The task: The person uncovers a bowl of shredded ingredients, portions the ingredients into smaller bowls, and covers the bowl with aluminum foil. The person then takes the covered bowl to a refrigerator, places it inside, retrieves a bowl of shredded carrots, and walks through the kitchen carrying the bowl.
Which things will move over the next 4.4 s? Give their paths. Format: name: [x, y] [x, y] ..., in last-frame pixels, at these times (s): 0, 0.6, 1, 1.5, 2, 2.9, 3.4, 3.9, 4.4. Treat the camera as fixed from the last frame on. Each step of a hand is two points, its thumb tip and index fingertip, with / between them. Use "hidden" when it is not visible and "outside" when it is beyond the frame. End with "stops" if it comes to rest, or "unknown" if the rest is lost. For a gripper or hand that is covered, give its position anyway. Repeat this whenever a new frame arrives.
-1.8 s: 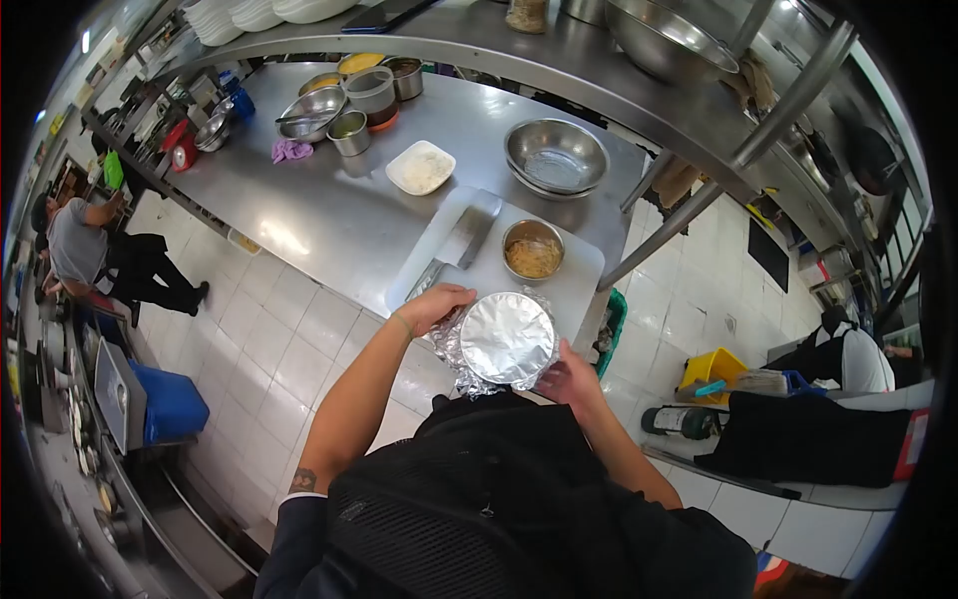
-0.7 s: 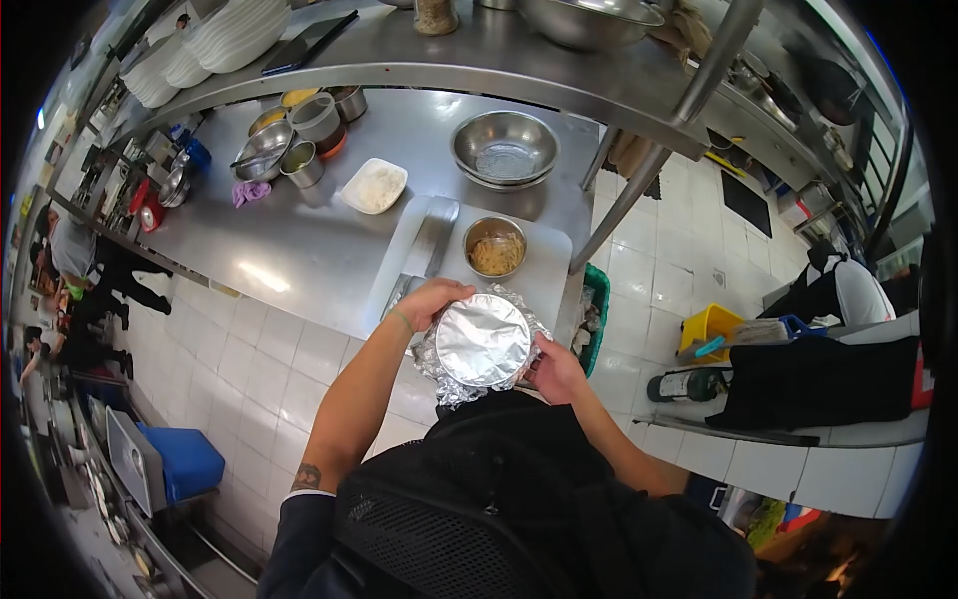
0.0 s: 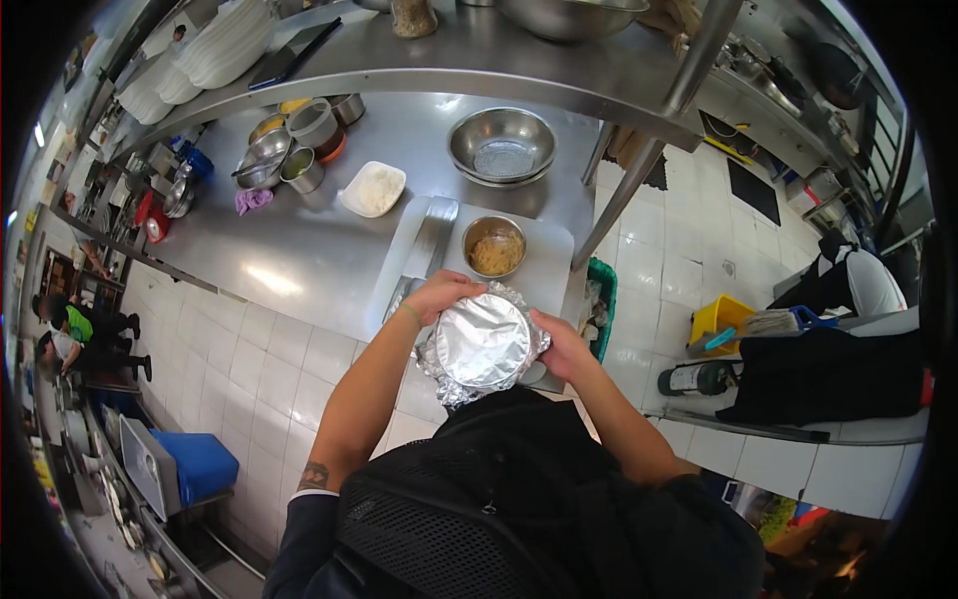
aluminum foil sheet: [482, 343] [481, 340] [477, 339] [477, 341] [471, 341] [341, 367] [338, 360] [352, 358] [335, 362]
left hand: [483, 282]/[483, 291] [440, 313]/[445, 315] [417, 306]/[431, 307] [430, 369]/[438, 355] [430, 363]/[429, 348] [323, 373]/[338, 343] [322, 381]/[330, 356] [329, 385]/[336, 358] [330, 379]/[336, 368]
right hand: [533, 308]/[521, 310] [535, 313]/[528, 311] [536, 309]/[530, 306] [538, 308]/[531, 307] [539, 305]/[533, 302] [495, 366]/[454, 337] [486, 363]/[452, 346] [481, 351]/[465, 346] [493, 331]/[466, 323]

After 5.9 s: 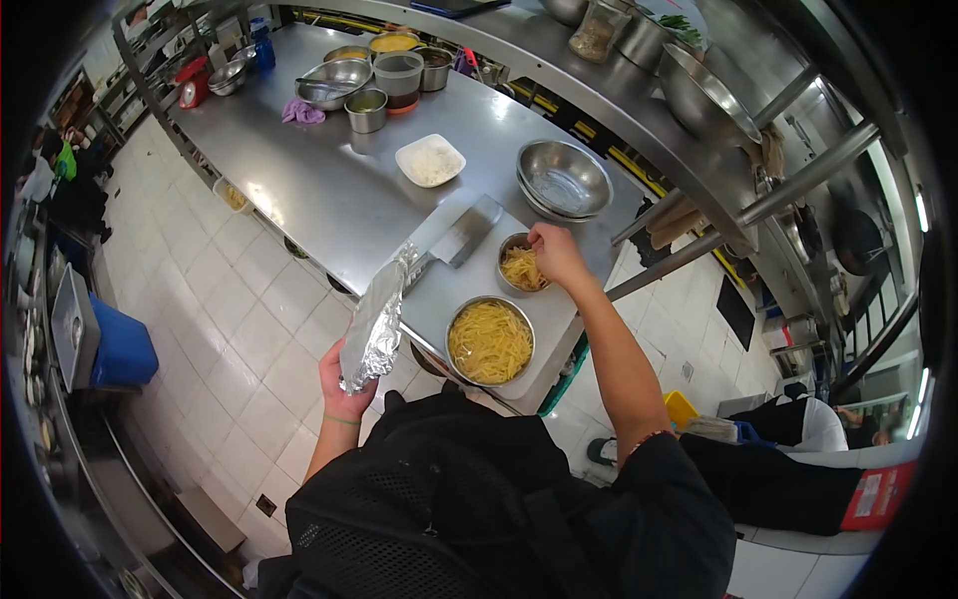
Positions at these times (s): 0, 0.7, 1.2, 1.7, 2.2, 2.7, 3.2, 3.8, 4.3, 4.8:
aluminum foil sheet: [380, 319] [495, 334] stops
small straight-sided steel pot: [522, 265] [522, 265] [525, 265] [535, 239] [275, 237] [231, 172] [259, 130] [221, 176] [212, 226] [262, 217]
small steel mixing bowl: hidden hidden hidden hidden [243, 54] [243, 54] [243, 54] [239, 45] [271, 143] [323, 216]
left hand: [347, 333]/[361, 324] [434, 317]/[427, 290] [420, 310]/[414, 298] [246, 327]/[253, 322] [248, 235]/[246, 231] [209, 157]/[205, 160] [226, 53]/[227, 52] [233, 42]/[230, 40] [252, 128]/[253, 131] [301, 188]/[297, 194]
right hand: [535, 250]/[528, 237] [542, 256]/[535, 247] [545, 255]/[550, 244] [556, 237]/[562, 228] [279, 227]/[285, 219] [250, 133]/[228, 146] [261, 109]/[258, 106] [209, 164]/[226, 154] [179, 221]/[205, 196] [207, 184]/[242, 188]

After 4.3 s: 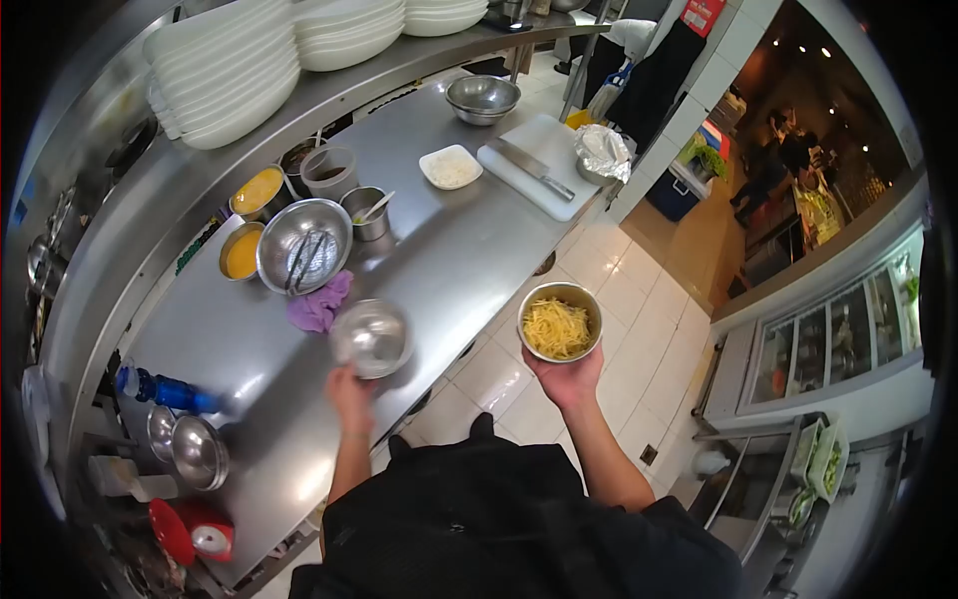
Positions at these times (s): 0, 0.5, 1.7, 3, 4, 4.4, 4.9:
aluminum foil sheet: [603, 153] [603, 153] [603, 153] [608, 108] [576, 135] [571, 137] [575, 148]
small straight-sided steel pot: [560, 323] [609, 196] [548, 158] hidden [563, 139] stops
small steel mixing bowl: [371, 338] [500, 254] [513, 183] [508, 198] stops
left hand: [349, 360]/[351, 362] [481, 262]/[484, 269] [546, 163]/[544, 167] [602, 122]/[596, 117] [603, 153]/[605, 154] [599, 155]/[600, 158] [605, 167]/[607, 169]
right hand: [599, 319]/[559, 301] [639, 182]/[628, 167] [561, 119]/[545, 126] [624, 89]/[614, 84] [612, 155]/[596, 152] [611, 143]/[601, 143] [615, 134]/[604, 135]

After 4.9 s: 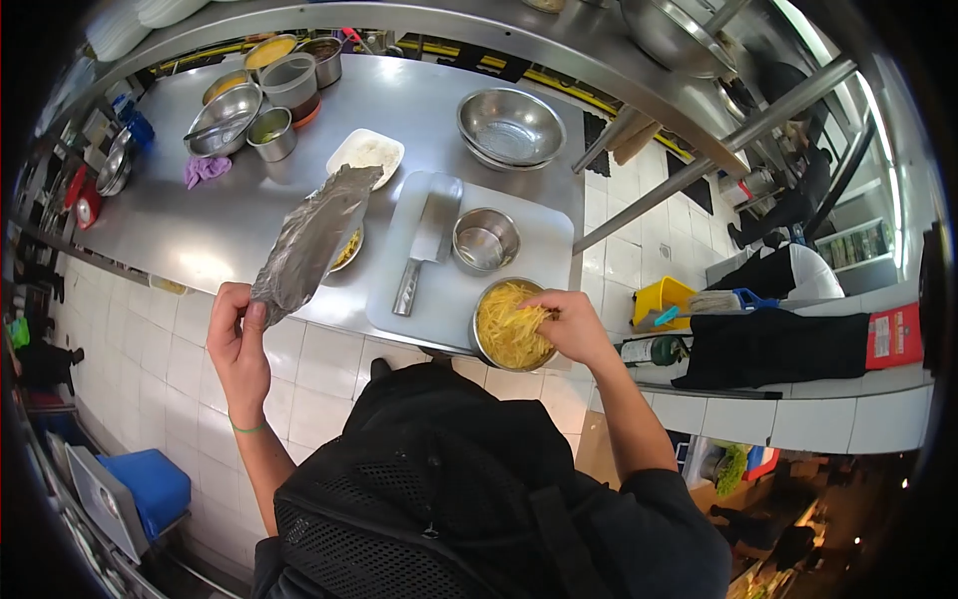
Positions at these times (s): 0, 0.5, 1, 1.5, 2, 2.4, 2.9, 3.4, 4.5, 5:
aluminum foil sheet: [314, 243] [287, 272] [290, 289] [334, 264] [327, 273] [327, 262] [323, 268] [305, 287] [325, 263] [239, 273]
left hand: [260, 297]/[258, 303] [243, 335]/[243, 340] [247, 346]/[247, 350] [279, 314]/[280, 319] [275, 325]/[274, 330] [278, 317]/[278, 322] [271, 325]/[271, 329] [263, 345]/[263, 351] [269, 312]/[268, 316] [214, 336]/[216, 336]
right hand: [544, 321]/[524, 303] [490, 239]/[476, 223] [512, 251]/[502, 235] [518, 344]/[489, 322] [536, 325]/[517, 311] [549, 319]/[529, 301] [506, 236]/[490, 220] [492, 242]/[477, 233] [533, 325]/[519, 319] [547, 286]/[533, 272]

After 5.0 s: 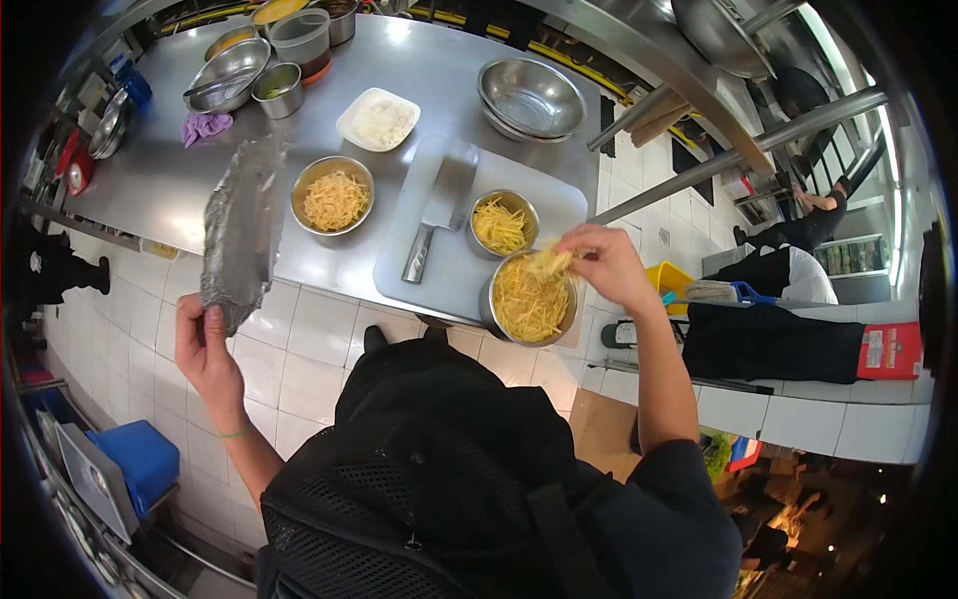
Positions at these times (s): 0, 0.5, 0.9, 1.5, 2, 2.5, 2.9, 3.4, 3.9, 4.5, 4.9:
aluminum foil sheet: [242, 232] [250, 261] [269, 242] [307, 223] [305, 226] [277, 237] [294, 225] [304, 218] [318, 215] [256, 211] [274, 218]
left hand: [213, 304]/[215, 304] [219, 328]/[223, 329] [234, 306]/[235, 307] [258, 279]/[260, 282] [252, 284]/[252, 290] [238, 299]/[240, 302] [248, 281]/[250, 286] [249, 274]/[249, 277] [260, 268]/[261, 273] [222, 276]/[223, 279] [228, 275]/[232, 276]
right hand: [572, 261]/[558, 246] [538, 215]/[529, 201] [523, 318]/[507, 286] [548, 299]/[545, 283] [508, 223]/[505, 205] [505, 223]/[496, 218] [516, 222]/[506, 212] [532, 309]/[523, 296] [548, 295]/[539, 283] [550, 283]/[549, 275] [554, 300]/[546, 293]

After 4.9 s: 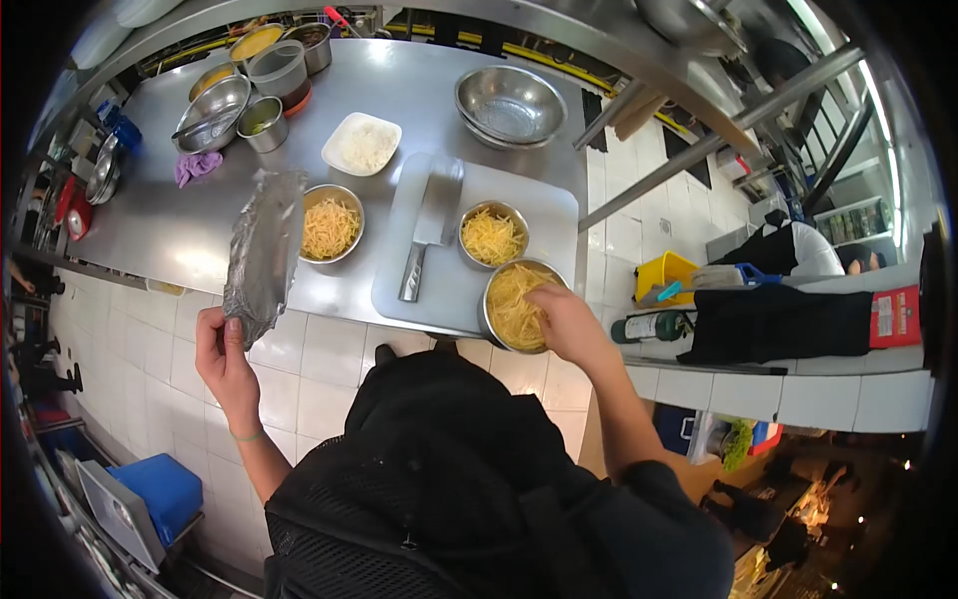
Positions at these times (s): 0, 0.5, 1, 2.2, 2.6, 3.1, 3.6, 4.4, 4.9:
aluminum foil sheet: [265, 255] [276, 257] [223, 259] [214, 254] [374, 244] [525, 300] [546, 301] [534, 302] [536, 306]
small straight-sided steel pot: [493, 235] [493, 235] [489, 235] [342, 262] stops
left hand: [227, 312]/[231, 313] [233, 313]/[235, 315] [190, 319]/[192, 321] [182, 314]/[183, 311] [373, 274]/[377, 264] [472, 304]/[472, 290] [502, 321]/[491, 314] [489, 318]/[478, 310] [569, 353]/[582, 293]
right hand: [547, 306]/[538, 301] [582, 291]/[588, 284] [517, 224]/[528, 230] [580, 294]/[591, 293] [590, 322]/[602, 292] [576, 317]/[586, 290] [594, 297]/[593, 276] [569, 320]/[573, 311] [574, 329]/[574, 314]

